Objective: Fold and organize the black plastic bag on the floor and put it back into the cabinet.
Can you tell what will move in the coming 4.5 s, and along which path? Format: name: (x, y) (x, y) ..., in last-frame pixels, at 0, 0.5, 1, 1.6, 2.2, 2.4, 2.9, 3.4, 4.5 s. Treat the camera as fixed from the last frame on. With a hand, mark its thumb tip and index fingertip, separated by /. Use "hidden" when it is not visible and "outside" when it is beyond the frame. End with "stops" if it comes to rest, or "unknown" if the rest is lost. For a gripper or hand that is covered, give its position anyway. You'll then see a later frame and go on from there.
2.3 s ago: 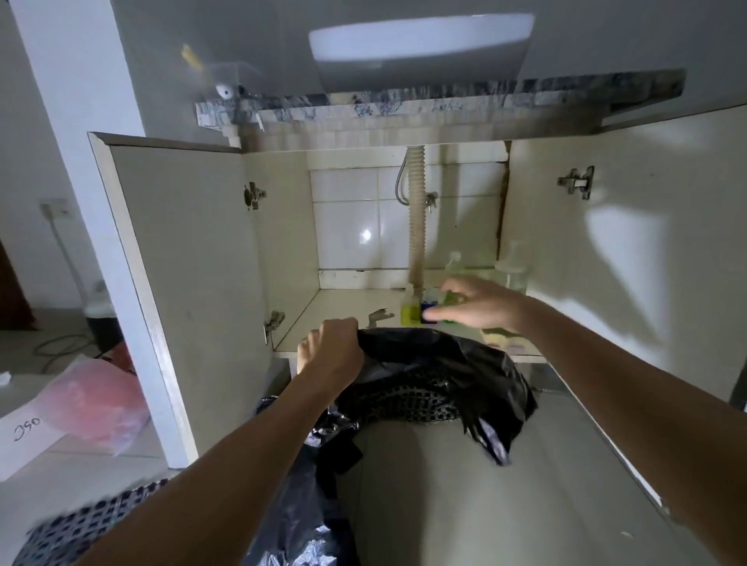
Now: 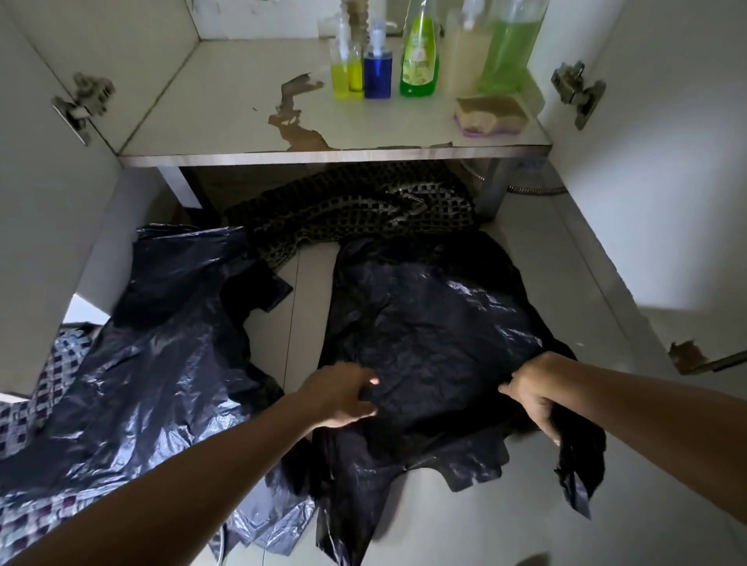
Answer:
black plastic bag: (432, 350) (429, 359) (410, 346) stops
black plastic bag: (175, 373) (175, 373) (175, 373) (207, 377) (145, 424) (72, 467) outside (278, 537) (542, 355)
left hand: (380, 407)/(380, 378) (356, 434)/(354, 376) (187, 317)/(185, 306) (242, 312)/(223, 317) (146, 323)/(139, 322) (65, 307)/(71, 292) (18, 152)/(88, 146) (247, 188)/(240, 22) (442, 280)/(424, 261)
right hand: (539, 424)/(505, 381) (525, 410)/(498, 382) (221, 330)/(251, 335) (230, 380)/(259, 361) (201, 363)/(205, 390) (153, 403)/(177, 367) (168, 238)/(224, 101) (381, 47)/(459, 137) (572, 37)/(539, 55)

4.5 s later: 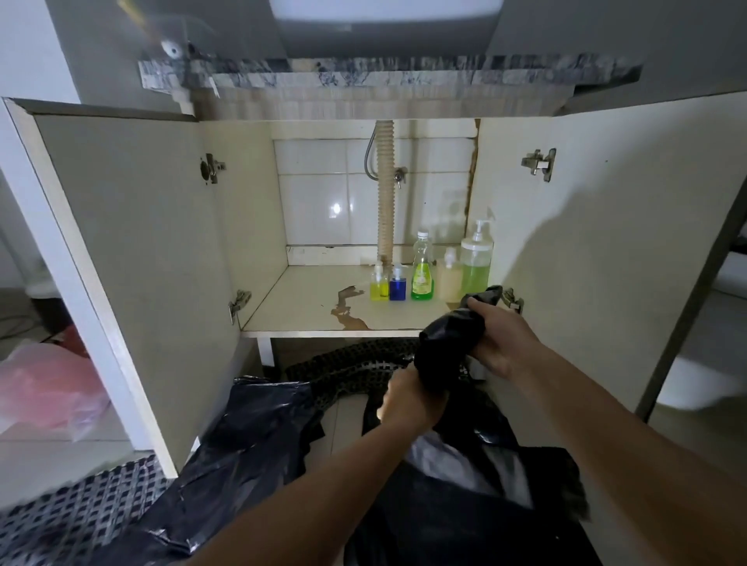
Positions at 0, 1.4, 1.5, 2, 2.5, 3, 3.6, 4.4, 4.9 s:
black plastic bag: (461, 397) (399, 425) (410, 421) (430, 349) (436, 384) (437, 480) (440, 487) (447, 479) (447, 479)
black plastic bag: (239, 461) (239, 461) (239, 461) (239, 461) (239, 461) (239, 461) (239, 461) (239, 461) (192, 473)
left hand: (433, 388)/(425, 382) (340, 377)/(348, 363) (342, 371)/(351, 358) (351, 275)/(360, 268) (362, 403)/(359, 389) (385, 564)/(393, 504) outside/(385, 535) (306, 445)/(289, 435) (247, 529)/(236, 527)
right hand: (463, 302)/(459, 302) (492, 359)/(469, 359) (501, 356)/(476, 358) (511, 266)/(504, 248) (515, 390)/(508, 390) (532, 521)/(509, 487) outside/(533, 527) (321, 481)/(335, 467) (278, 511)/(289, 522)

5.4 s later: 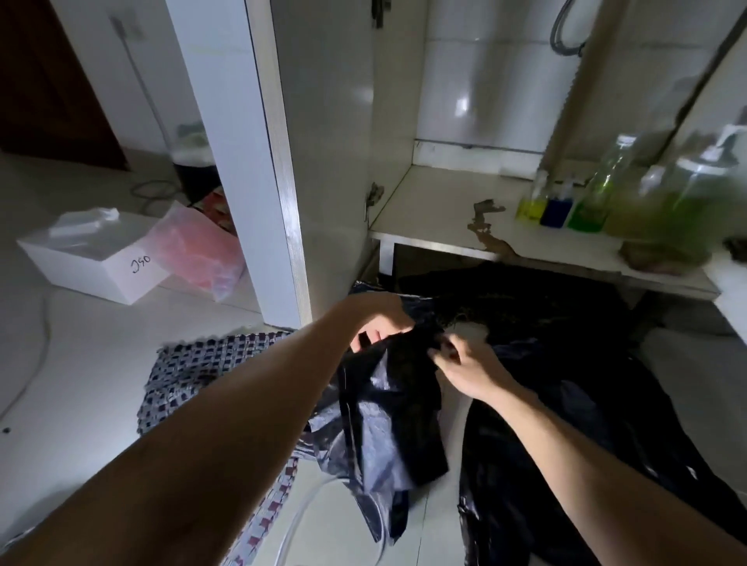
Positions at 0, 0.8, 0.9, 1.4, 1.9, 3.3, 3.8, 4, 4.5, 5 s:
black plastic bag: (385, 403) (700, 261) outside outside (590, 249) (744, 430) (746, 448) (712, 423) (626, 293) (612, 335)
left hand: (404, 324)/(398, 334) (628, 345)/(631, 217) (644, 337)/(652, 202) (661, 266)/(660, 283) (509, 233)/(512, 221) (731, 416)/(692, 343) (622, 286)/(624, 288) (650, 293)/(651, 283) (599, 201)/(592, 195) (578, 382)/(571, 369)
right hand: (428, 347)/(434, 339) outside outside outside (677, 424)/(661, 343) outside outside outside outside outside/(734, 398)

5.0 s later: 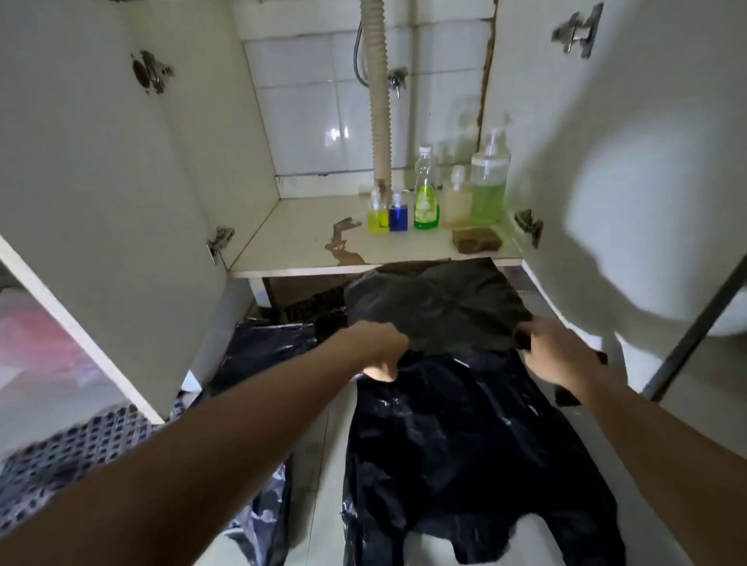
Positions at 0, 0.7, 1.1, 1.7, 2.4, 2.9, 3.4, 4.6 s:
black plastic bag: (438, 315) (451, 422) (459, 414) stops
black plastic bag: (257, 408) (257, 408) (257, 408) (196, 447) (192, 404) (328, 297) (393, 301) (364, 311)
left hand: (390, 366)/(390, 355) (399, 516)/(379, 475) (280, 422)/(269, 411) (235, 439)/(234, 434) (232, 240)/(220, 258) (262, 248)/(257, 213) (356, 287)/(360, 288) (371, 318)/(370, 279)
right hand: (528, 345)/(516, 342) (511, 464)/(486, 448) (303, 416)/(323, 425) (257, 429)/(267, 443) (224, 321)/(258, 274) (392, 172)/(380, 182) (502, 180)/(492, 204) (405, 266)/(393, 273)

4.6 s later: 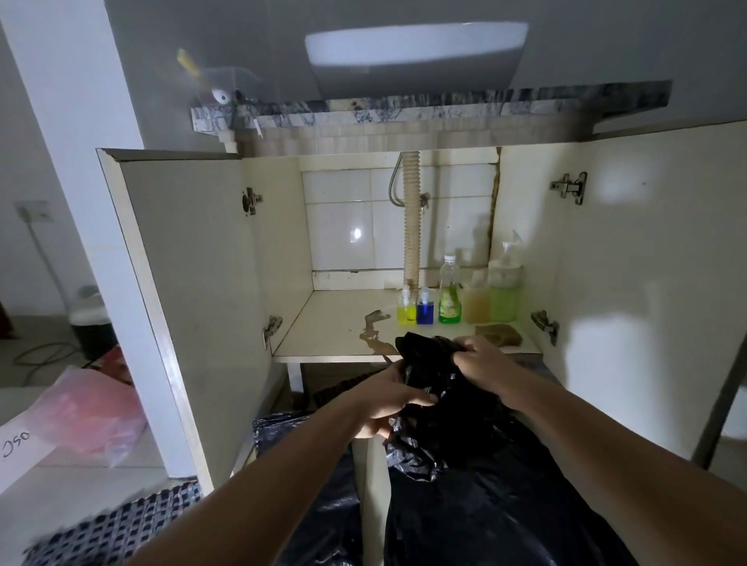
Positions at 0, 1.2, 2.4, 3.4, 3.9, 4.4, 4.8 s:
black plastic bag: (434, 397) (410, 428) (484, 358) (489, 532) stops
black plastic bag: (315, 502) (315, 502) (315, 502) (315, 502) (315, 502) (300, 478) (264, 466)
left hand: (435, 403)/(427, 370) (336, 411)/(345, 395) (410, 306)/(415, 303) outside (389, 486)/(374, 455) outside (301, 552)/(292, 534)
right hand: (459, 360)/(447, 365) (485, 334)/(485, 347) (558, 280)/(554, 268) outside (439, 514)/(439, 491) outside (337, 494)/(325, 487)

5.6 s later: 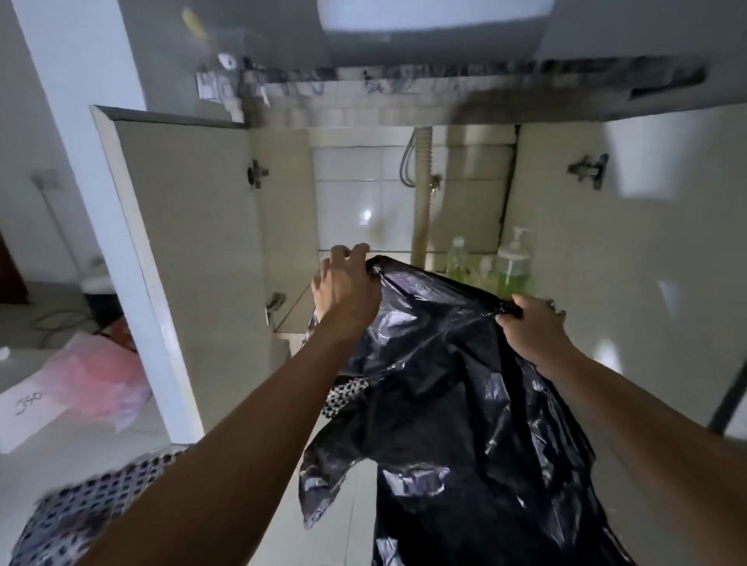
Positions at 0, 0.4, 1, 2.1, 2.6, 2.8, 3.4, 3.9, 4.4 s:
black plastic bag: (449, 385) (475, 353) (449, 372) (403, 442) (454, 419) (442, 421) (444, 413) (460, 308) (472, 426)
left hand: (373, 274)/(368, 246) (483, 430)/(465, 335) (436, 360)/(424, 361) (414, 338)/(408, 346) (419, 391)/(425, 375) (388, 344)/(396, 344) (394, 375)/(388, 356) (394, 252)/(395, 248) (409, 483)/(409, 464)
right hand: (504, 317)/(508, 323) (524, 308)/(518, 292) (505, 314)/(493, 304) (405, 372)/(418, 365) (478, 304)/(477, 316) (490, 316)/(507, 326) (535, 369)/(542, 350) (556, 269)/(559, 258) (595, 473)/(591, 479)

